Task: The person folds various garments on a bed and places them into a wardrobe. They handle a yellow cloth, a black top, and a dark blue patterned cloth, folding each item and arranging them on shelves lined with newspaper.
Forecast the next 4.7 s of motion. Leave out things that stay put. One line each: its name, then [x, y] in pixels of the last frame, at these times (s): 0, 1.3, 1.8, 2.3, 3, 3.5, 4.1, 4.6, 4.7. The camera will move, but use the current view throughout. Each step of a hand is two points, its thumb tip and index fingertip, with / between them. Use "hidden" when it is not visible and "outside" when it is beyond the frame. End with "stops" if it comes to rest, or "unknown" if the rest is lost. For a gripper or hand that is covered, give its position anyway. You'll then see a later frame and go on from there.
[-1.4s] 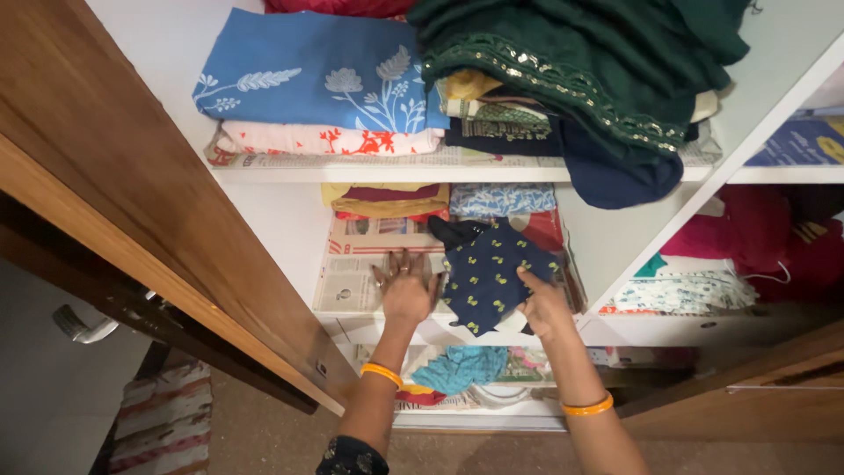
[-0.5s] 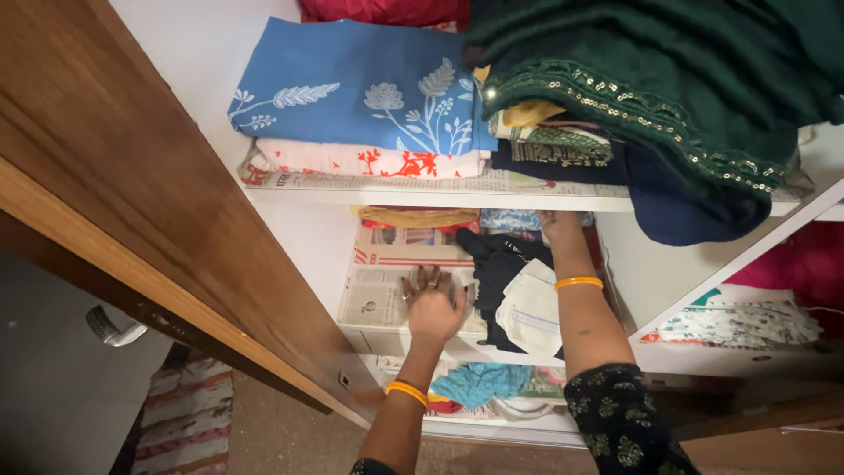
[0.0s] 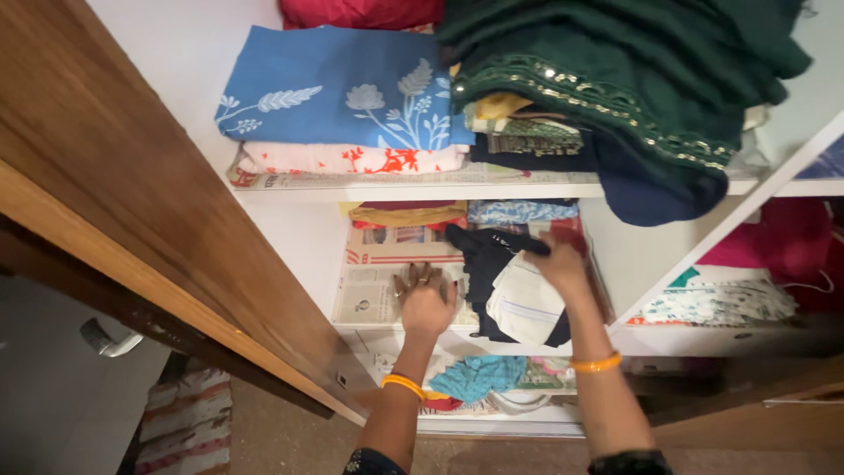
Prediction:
white handkerchief: [525, 301] [505, 290] [391, 243] [371, 268] [376, 276] stops
white drawer: [462, 343] [462, 343] [462, 343] [462, 343] [462, 343] [462, 343] [462, 343] [480, 343] [479, 348]
left hand: [452, 284]/[439, 269] [448, 287]/[438, 271] [451, 287]/[443, 285] [455, 291]/[443, 283] [445, 292]/[444, 281] [451, 310]/[453, 293] [444, 342]/[443, 339] [436, 343]/[433, 345] [436, 350]/[432, 353]
right hand: [524, 252]/[544, 231] [515, 277]/[526, 252] [394, 227]/[396, 202] [391, 254]/[397, 223] [502, 324]/[506, 304] [519, 298]/[518, 295] [520, 300]/[519, 294] [501, 309]/[515, 296] [501, 310]/[515, 298]

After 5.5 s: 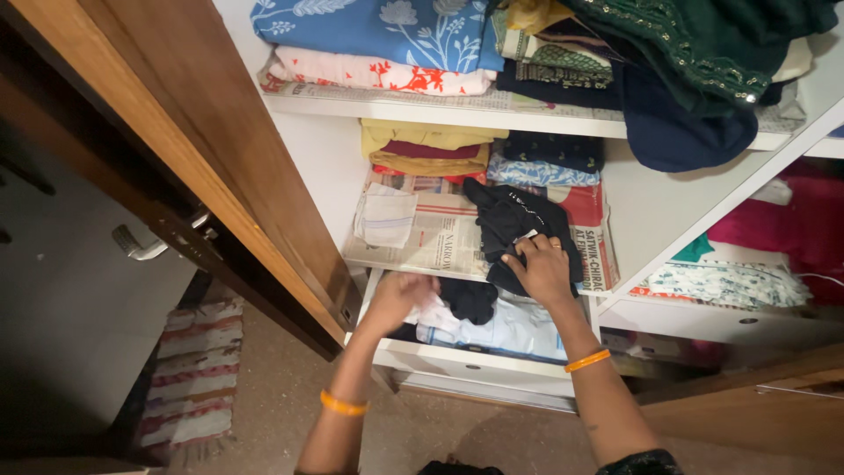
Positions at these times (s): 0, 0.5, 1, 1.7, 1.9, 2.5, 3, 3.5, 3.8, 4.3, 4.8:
white handkerchief: [386, 215] [387, 210] [449, 245] [479, 326] [486, 330] [517, 329] [512, 317] stops
white drawer: [472, 368] [472, 368] [472, 368] [472, 368] [472, 368] [472, 368] [472, 368] [472, 368] [472, 368] [475, 370] [480, 321]
left hand: [432, 287]/[436, 290] [404, 227]/[396, 214] [432, 246]/[435, 235] [459, 308]/[462, 296] [472, 305]/[476, 291] [494, 300]/[498, 283] [515, 351]/[517, 313] [524, 333]/[502, 292] [528, 370]/[510, 316] [482, 378]/[465, 297] [467, 323]/[443, 256]

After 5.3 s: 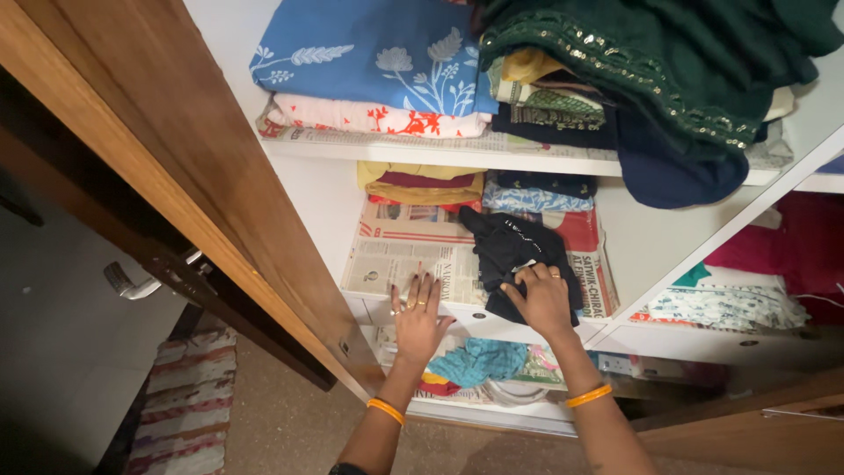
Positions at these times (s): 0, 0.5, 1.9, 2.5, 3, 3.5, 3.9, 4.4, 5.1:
black top with white print: [521, 257] [521, 258] [498, 259] [433, 337] [412, 399] [382, 418] outside outside outside
left hand: [452, 320]/[437, 280] [451, 319]/[437, 280] [449, 330]/[444, 289] [374, 363]/[386, 327] [355, 333]/[367, 319] [406, 394]/[425, 385] [414, 415]/[438, 376] [435, 402]/[432, 386] [421, 437]/[424, 423]
right hand: [503, 286]/[518, 282] [506, 287]/[517, 284] [552, 232]/[534, 219] [486, 294]/[472, 290] [466, 375]/[449, 380] [414, 430]/[436, 373] [440, 440]/[459, 409] [469, 426]/[476, 417] [455, 426]/[461, 413]

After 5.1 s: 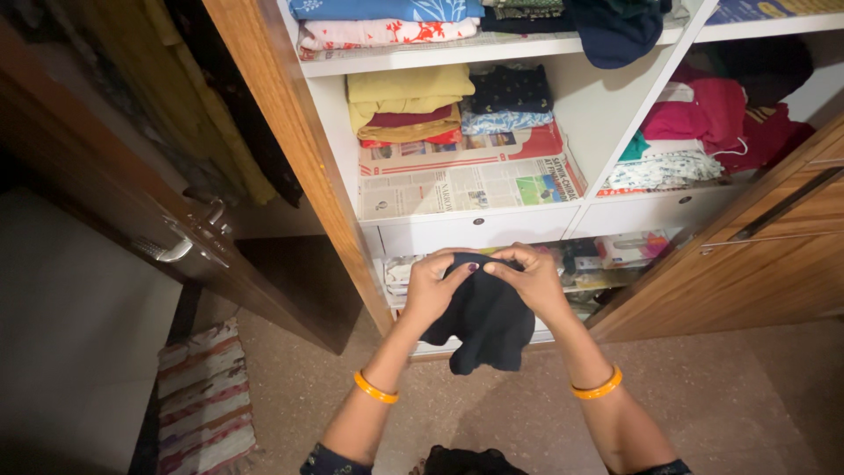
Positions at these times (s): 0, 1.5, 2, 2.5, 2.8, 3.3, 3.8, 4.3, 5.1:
black top with white print: [483, 314] [468, 258] [469, 279] [488, 131] [488, 114] [476, 223] [476, 221] [497, 208] [548, 275]
left hand: [472, 263]/[471, 254] [417, 232]/[421, 223] [418, 241]/[420, 237] [400, 87]/[403, 78] [399, 157]/[397, 154] [428, 294]/[430, 290] [431, 287]/[430, 283] [423, 246]/[427, 236] [524, 227]/[529, 220]
right hand: [489, 269]/[491, 261] [539, 217]/[544, 208] [547, 221]/[543, 219] [600, 34]/[591, 46] [579, 123]/[574, 114] [547, 266]/[536, 265] [536, 280]/[531, 262] [575, 220]/[569, 210] [541, 230]/[548, 226]

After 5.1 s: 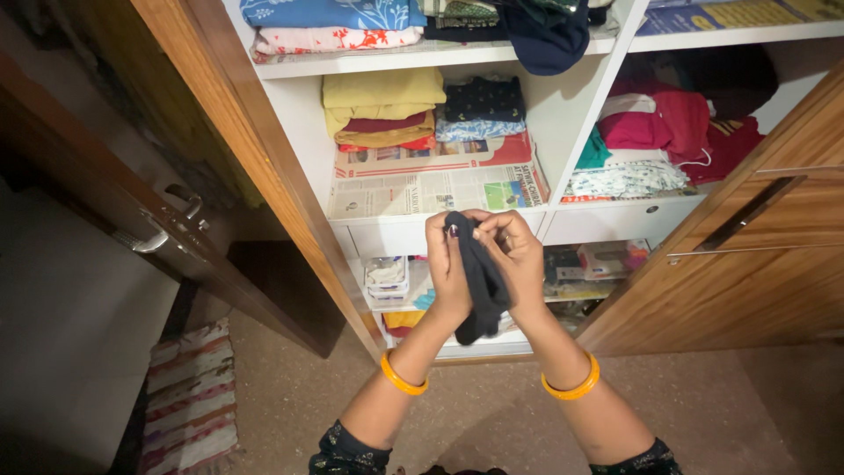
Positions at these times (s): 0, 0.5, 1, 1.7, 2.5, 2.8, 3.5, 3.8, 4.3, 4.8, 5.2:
black top with white print: [479, 277] [453, 295] [430, 291] [386, 284] [372, 295] [399, 277] [416, 256] [411, 248] [414, 251] [423, 249] [451, 217]
left hand: [454, 230]/[461, 222] [424, 246]/[425, 235] [400, 247]/[407, 245] [391, 248]/[387, 248] [377, 284]/[367, 227] [392, 303]/[397, 287] [386, 288]/[393, 266] [371, 288]/[376, 280] [397, 290]/[383, 267] [417, 301]/[423, 287] [421, 257]/[425, 247]
right hand: [476, 233]/[482, 229] [463, 263]/[455, 256] [444, 255]/[439, 249] [453, 265]/[440, 260] [379, 263]/[384, 247] [396, 231]/[408, 215] [407, 210]/[417, 192] [406, 204]/[415, 187] [402, 203]/[410, 189] [421, 192]/[430, 180] [453, 164]/[462, 149]

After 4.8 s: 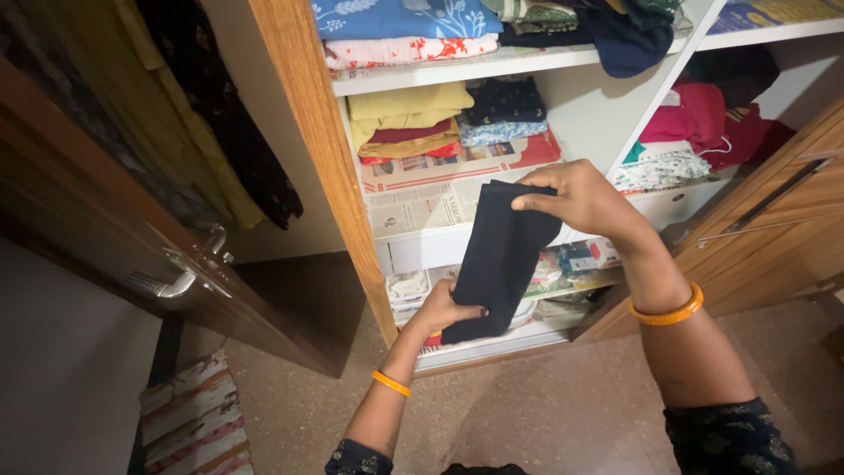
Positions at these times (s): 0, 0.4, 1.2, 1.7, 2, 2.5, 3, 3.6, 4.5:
black top with white print: [498, 261] [517, 224] [469, 215] [460, 200] [464, 194] [457, 200] [456, 196] [471, 179] [471, 179]
left hand: [483, 314]/[483, 298] [471, 267]/[471, 257] [437, 233]/[455, 194] [474, 271]/[476, 239] [461, 238]/[457, 240] [434, 224]/[436, 238] [433, 224]/[439, 234] [468, 214]/[449, 184] [436, 206]/[420, 191]
right hand: [519, 206]/[520, 192] [544, 174]/[547, 157] [528, 261]/[519, 248] [506, 241]/[498, 232] [473, 186]/[469, 176] [434, 184]/[430, 177] [463, 201]/[469, 182] [442, 218]/[433, 192] [446, 197]/[460, 170]

